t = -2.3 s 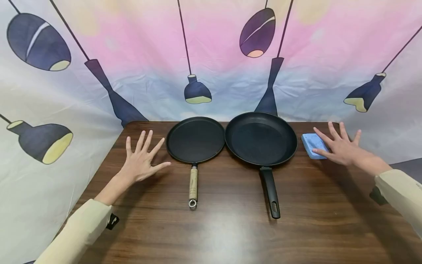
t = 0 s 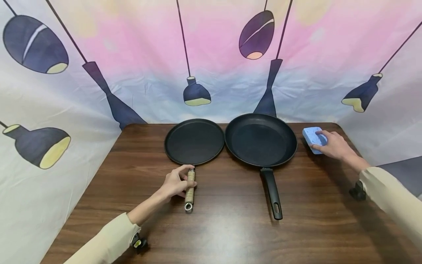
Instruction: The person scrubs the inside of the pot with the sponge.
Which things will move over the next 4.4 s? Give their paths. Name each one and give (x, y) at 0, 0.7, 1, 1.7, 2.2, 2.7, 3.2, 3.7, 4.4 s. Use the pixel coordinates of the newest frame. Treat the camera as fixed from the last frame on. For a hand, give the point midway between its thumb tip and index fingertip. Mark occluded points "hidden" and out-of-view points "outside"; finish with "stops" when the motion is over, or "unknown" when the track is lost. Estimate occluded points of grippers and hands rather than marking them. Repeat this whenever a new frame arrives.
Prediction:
blue sponge: (315, 139) (295, 127) (265, 122) (199, 145) (183, 151) (176, 141) (187, 128) (202, 129) (206, 142)
left hand: (190, 176) (185, 176) (182, 178) stops
right hand: (310, 139) (290, 127) (260, 123) (194, 147) (177, 154) (172, 143) (183, 132) (198, 131) (201, 144)

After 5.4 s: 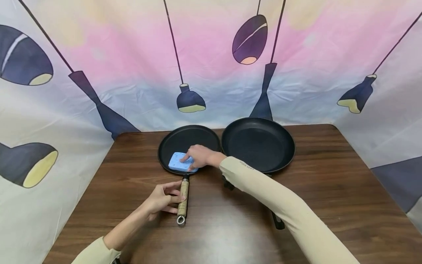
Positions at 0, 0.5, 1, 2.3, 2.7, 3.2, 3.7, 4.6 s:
blue sponge: (183, 163) (171, 154) (177, 139) (202, 151) (196, 155) (178, 160) (176, 161) (172, 156)
right hand: (178, 166) (167, 158) (173, 143) (195, 153) (189, 159) (171, 166) (170, 166) (168, 161)

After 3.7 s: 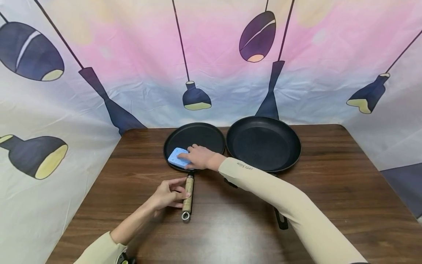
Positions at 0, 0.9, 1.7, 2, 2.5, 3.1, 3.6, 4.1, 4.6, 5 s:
blue sponge: (181, 158) (177, 153) (171, 151) (173, 142) (186, 132) (200, 133) (203, 140) (193, 154) (171, 147) (188, 126)
right hand: (176, 163) (173, 158) (166, 155) (166, 145) (179, 133) (193, 136) (195, 143) (187, 159) (166, 151) (183, 131)

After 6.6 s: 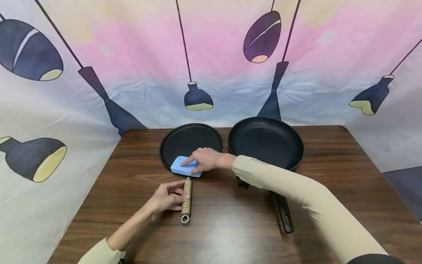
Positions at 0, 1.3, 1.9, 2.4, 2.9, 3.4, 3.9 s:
blue sponge: (186, 166) (176, 132) (194, 130) (175, 140) (194, 132) (203, 143) (196, 161)
right hand: (179, 171) (169, 136) (187, 134) (168, 143) (187, 135) (198, 146) (195, 163)

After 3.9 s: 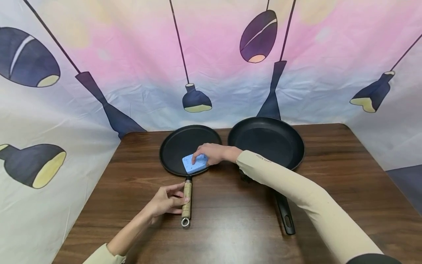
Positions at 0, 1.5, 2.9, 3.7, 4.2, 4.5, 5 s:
blue sponge: (196, 163) (187, 163) (193, 163) (189, 136) (192, 145) (197, 157) (212, 135)
right hand: (194, 165) (183, 167) (190, 166) (184, 140) (188, 148) (192, 160) (209, 139)

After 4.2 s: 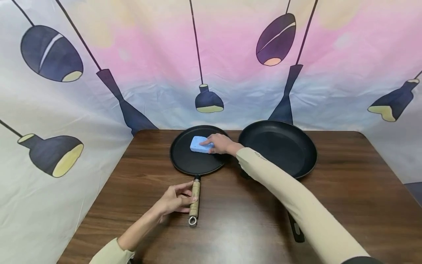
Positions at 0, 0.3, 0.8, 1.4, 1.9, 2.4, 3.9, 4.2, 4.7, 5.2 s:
blue sponge: (202, 144) (207, 157) (223, 136) (269, 125) (271, 126) (281, 127) (307, 144) (316, 160) (280, 169) (254, 146)
left hand: (190, 191) (190, 190) (189, 184) (251, 190) (285, 204) (291, 205) (285, 204) (282, 201) stops
right hand: (198, 148) (202, 160) (220, 140) (263, 127) (266, 130) (276, 130) (304, 143) (306, 162) (267, 167) (244, 143)

